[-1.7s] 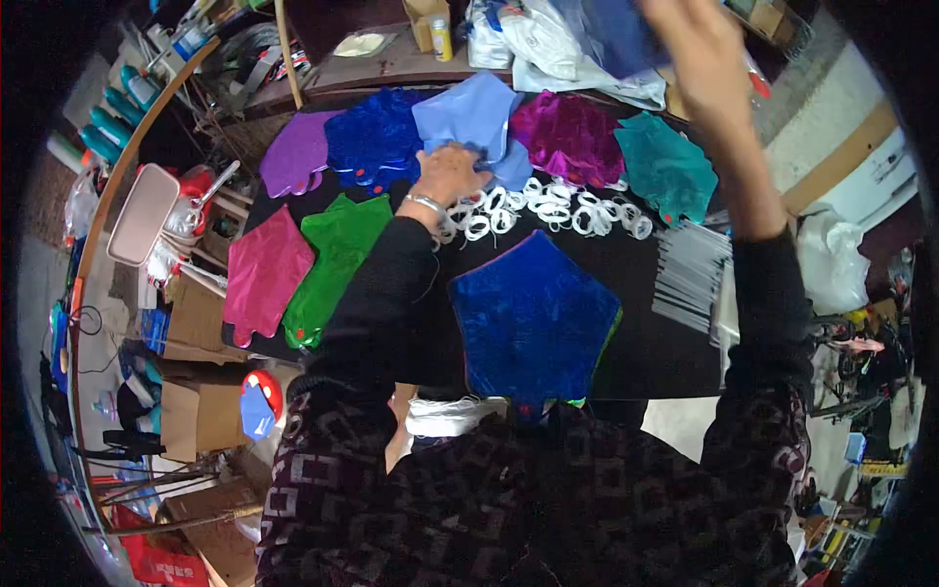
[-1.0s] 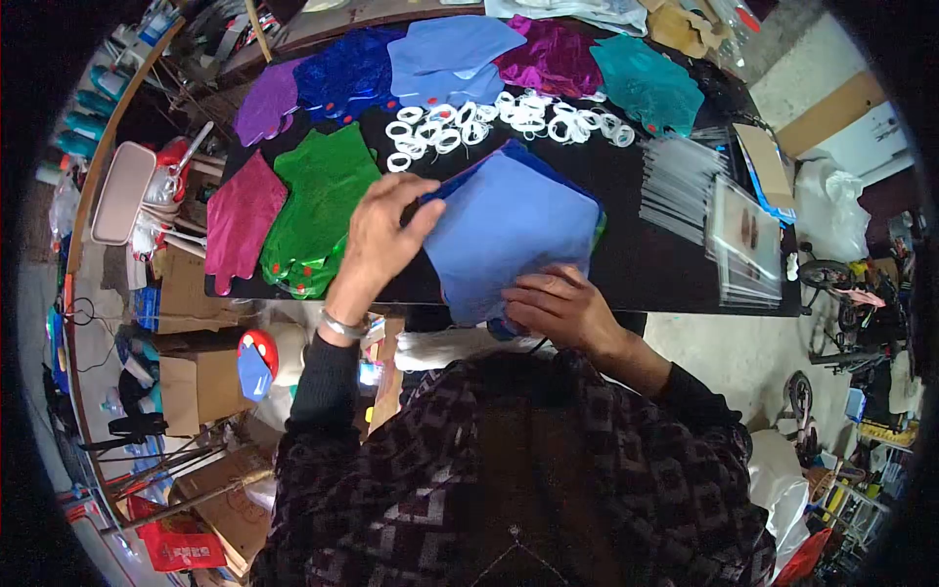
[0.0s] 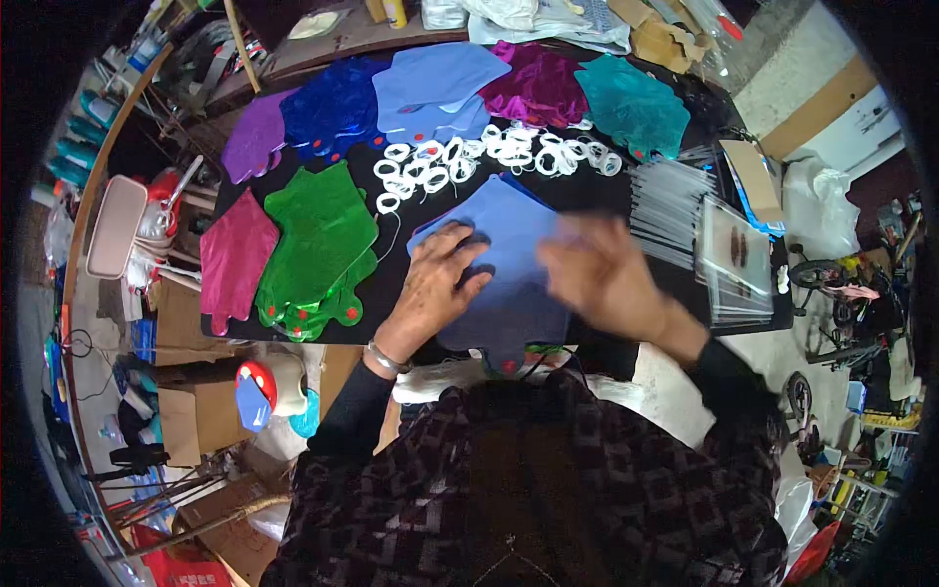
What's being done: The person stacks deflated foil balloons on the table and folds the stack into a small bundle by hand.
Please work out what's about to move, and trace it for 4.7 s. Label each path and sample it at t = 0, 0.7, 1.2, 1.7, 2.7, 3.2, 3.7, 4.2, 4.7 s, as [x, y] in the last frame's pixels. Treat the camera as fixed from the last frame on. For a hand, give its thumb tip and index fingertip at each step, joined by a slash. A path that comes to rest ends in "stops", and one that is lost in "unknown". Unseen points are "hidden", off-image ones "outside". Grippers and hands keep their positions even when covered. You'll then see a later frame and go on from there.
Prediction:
magenta foil balloon: [534, 85] [528, 80] [529, 82] [536, 80] outside [626, 27] [524, 256] [517, 265] [496, 258]
left hand: [484, 279]/[484, 249] [471, 270]/[472, 236] [512, 155]/[517, 116] [525, 120]/[527, 93] [543, 120]/[506, 117] [533, 105]/[511, 105] [431, 240]/[433, 260] [437, 278]/[432, 265] [424, 293]/[418, 274]
right hand: [556, 277]/[541, 250] [549, 111]/[555, 103] [539, 91]/[556, 88] [546, 87]/[546, 90] outside [638, 26]/[646, 34] [510, 326]/[514, 328] [499, 349]/[492, 345] [505, 365]/[496, 352]

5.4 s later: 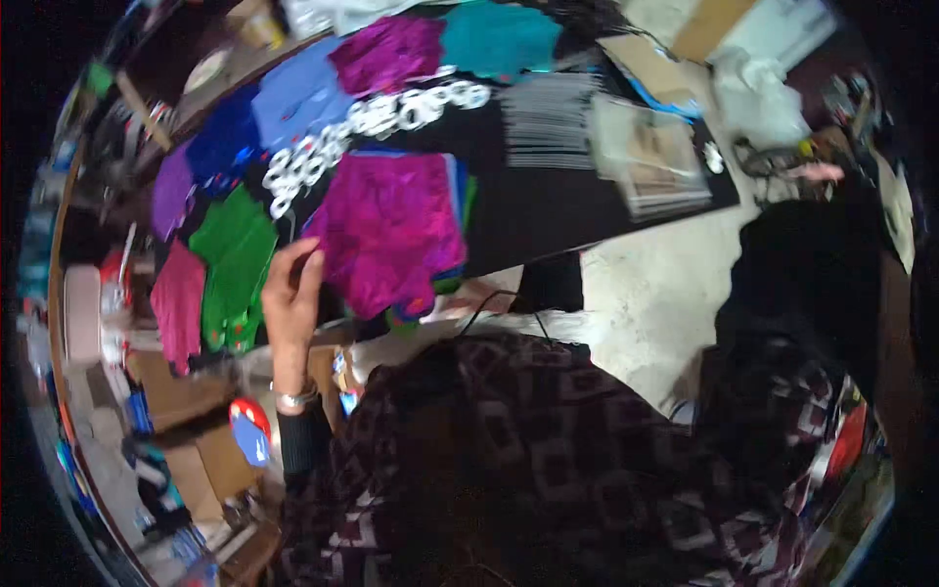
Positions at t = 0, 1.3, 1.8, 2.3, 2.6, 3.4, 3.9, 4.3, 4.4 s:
magenta foil balloon: [384, 230] [384, 230] [384, 230] [384, 230] [384, 230] [384, 230] [384, 230] [378, 292] [379, 291]
teal foil balloon: [499, 38] [499, 38] [499, 38] [486, 28] [481, 30] [356, 207] [350, 238] stops
right hand: [705, 201]/[713, 143] [702, 160]/[712, 151] [530, 77]/[537, 62] [502, 66]/[512, 60] [504, 21]/[524, 20] [393, 267]/[384, 261] [399, 297]/[399, 292] [394, 296]/[409, 278] [397, 297]/[409, 276]

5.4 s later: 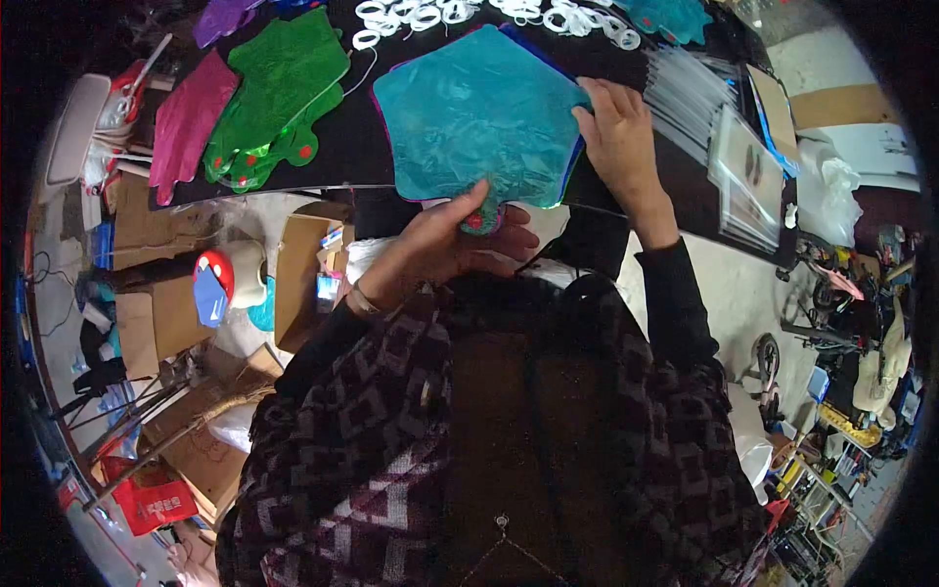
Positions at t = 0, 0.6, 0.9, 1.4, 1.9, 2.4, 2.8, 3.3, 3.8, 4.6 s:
stack of multicolored foil balloons: [483, 120] [489, 128] [490, 122] [484, 121] [453, 140] [455, 142] [459, 138] [466, 136] [469, 132] [472, 129]
teal foil balloon: [480, 117] [483, 123] [480, 114] [472, 110] [442, 124] [451, 124] [450, 118] [449, 118] [440, 120] [441, 120]
left hand: [483, 179]/[519, 219] [492, 184]/[525, 199] [505, 187]/[527, 192] [495, 184]/[517, 211] [414, 200]/[420, 229] [406, 196]/[408, 232] [405, 176]/[407, 230] [412, 175]/[414, 232] [401, 189]/[419, 228] [403, 190]/[420, 215]
right hand: [578, 111]/[582, 81] [534, 242]/[535, 229] [520, 236]/[524, 233] [574, 85]/[584, 76] [572, 72]/[554, 46] [552, 70]/[502, 48] [548, 66]/[515, 53] [530, 66]/[515, 50] [524, 65]/[514, 48] [497, 67]/[482, 43]

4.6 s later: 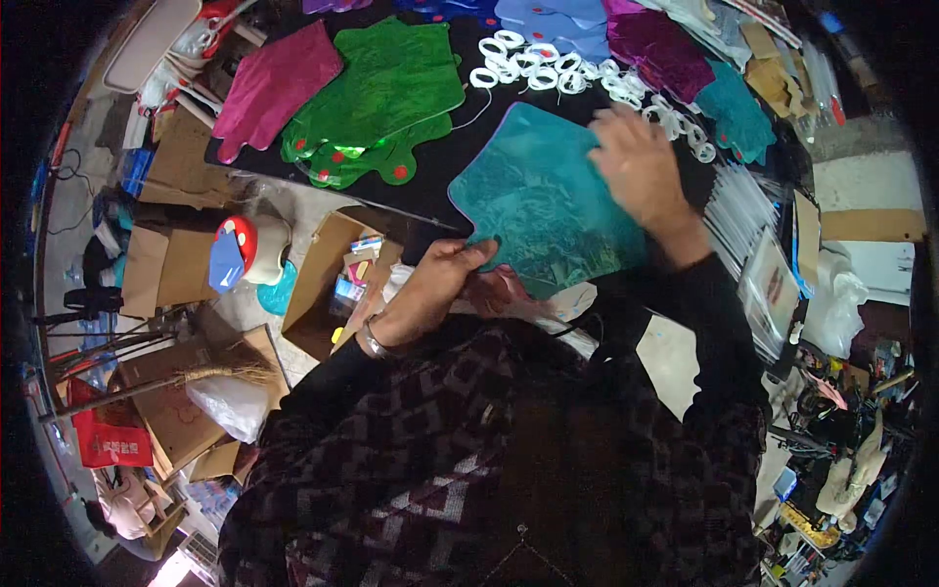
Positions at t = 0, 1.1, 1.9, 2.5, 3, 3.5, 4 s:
stack of multicolored foil balloons: [550, 197] [546, 201] [584, 196] [587, 183] [594, 181] [597, 171] [596, 167]
teal foil balloon: [550, 197] [546, 201] [584, 196] [588, 181] [596, 176] [599, 156] [597, 147]
left hand: [491, 245]/[497, 272] [487, 225]/[498, 261] [506, 186]/[484, 213] [577, 274]/[593, 244] [574, 239]/[562, 236] [565, 207]/[551, 205] [569, 197]/[554, 191]
right hand: [597, 152]/[592, 126] [586, 254]/[578, 198] [627, 278]/[621, 257] [623, 273]/[624, 259] [627, 259]/[635, 249] [637, 241]/[644, 232] [638, 222]/[645, 218]

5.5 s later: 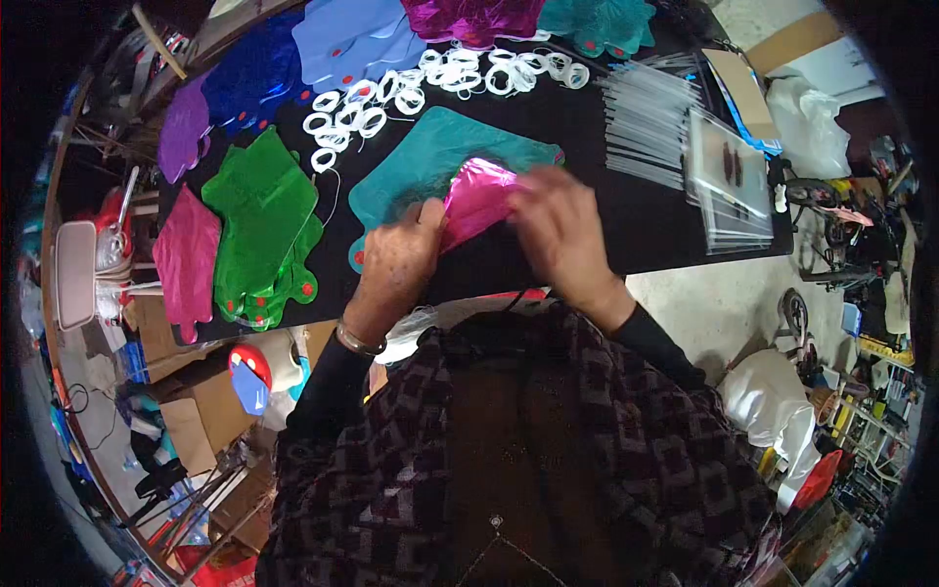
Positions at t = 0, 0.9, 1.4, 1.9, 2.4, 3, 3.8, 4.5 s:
stack of multicolored foil balloons: [452, 176] [447, 176] [439, 177] [438, 186] [452, 217] [460, 215] [457, 224] [463, 236]
teal foil balloon: [437, 154] [430, 156] [427, 160] [421, 167] [440, 194] [443, 192] [432, 202] hidden
left hand: [434, 226]/[428, 221] [431, 227]/[423, 216] [462, 241]/[457, 195] [491, 252]/[469, 196] [489, 291]/[488, 236] unknown
right hand: [516, 222]/[508, 195] [466, 290]/[472, 207] [470, 285]/[473, 207] [470, 293]/[472, 216] [518, 187]/[503, 150] [496, 165]/[485, 145] [486, 182]/[480, 168] [508, 250]/[501, 238]

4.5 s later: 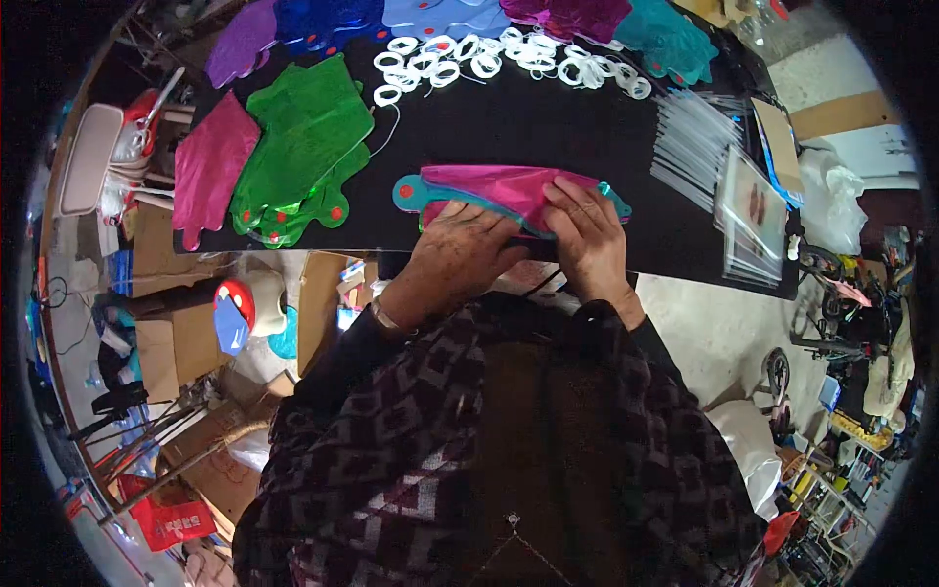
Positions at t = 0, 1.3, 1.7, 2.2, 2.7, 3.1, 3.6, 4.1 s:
left hand: [517, 250]/[514, 226] [500, 237]/[501, 216] [445, 207]/[450, 181] [453, 185]/[476, 144] [453, 195]/[485, 161] [445, 197]/[470, 168] [473, 197]/[504, 168] [471, 196]/[501, 166]
right hand: [549, 223]/[547, 209] [539, 221]/[527, 181] [538, 220]/[527, 185] [539, 217]/[528, 186] [543, 221]/[531, 187] [541, 223]/[529, 189] [536, 220]/[526, 189] [606, 212]/[615, 174]

